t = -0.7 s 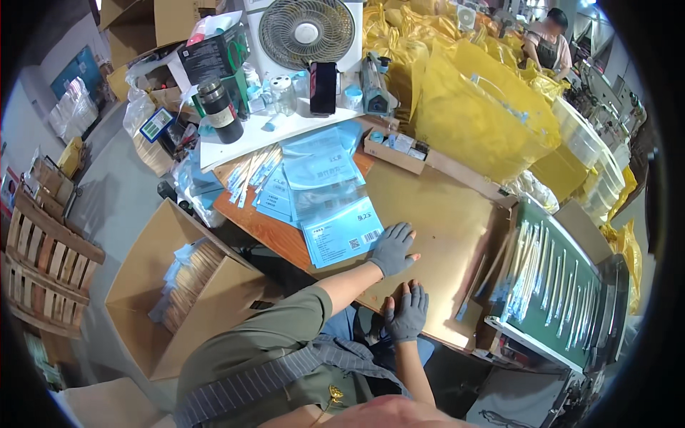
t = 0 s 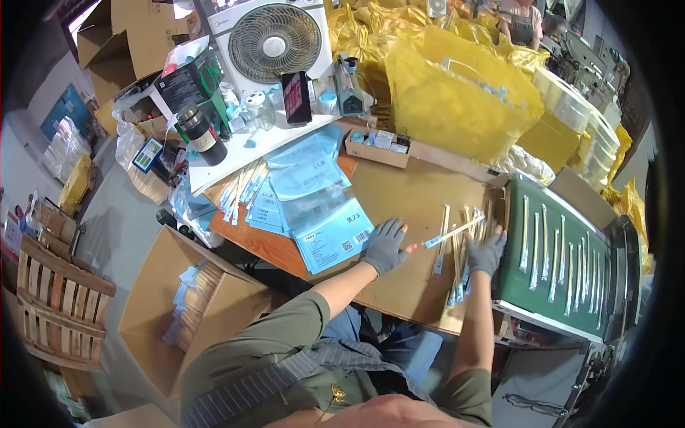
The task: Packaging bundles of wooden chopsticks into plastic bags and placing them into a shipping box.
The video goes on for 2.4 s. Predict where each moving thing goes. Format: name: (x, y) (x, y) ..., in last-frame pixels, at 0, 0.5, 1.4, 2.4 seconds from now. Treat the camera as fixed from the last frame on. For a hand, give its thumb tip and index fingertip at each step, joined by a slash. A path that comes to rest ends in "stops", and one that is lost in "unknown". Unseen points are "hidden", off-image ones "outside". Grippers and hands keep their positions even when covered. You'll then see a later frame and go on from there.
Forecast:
bunch of wrapped wooden chopsticks: (462, 255) (431, 244) (417, 242) (418, 242)
left hand: (412, 247)/(404, 226) (415, 245)/(406, 221) (427, 249)/(415, 218) (427, 249)/(415, 219)
right hand: (462, 239)/(495, 233) (430, 234)/(433, 229) (430, 291)/(442, 278) (431, 290)/(442, 279)

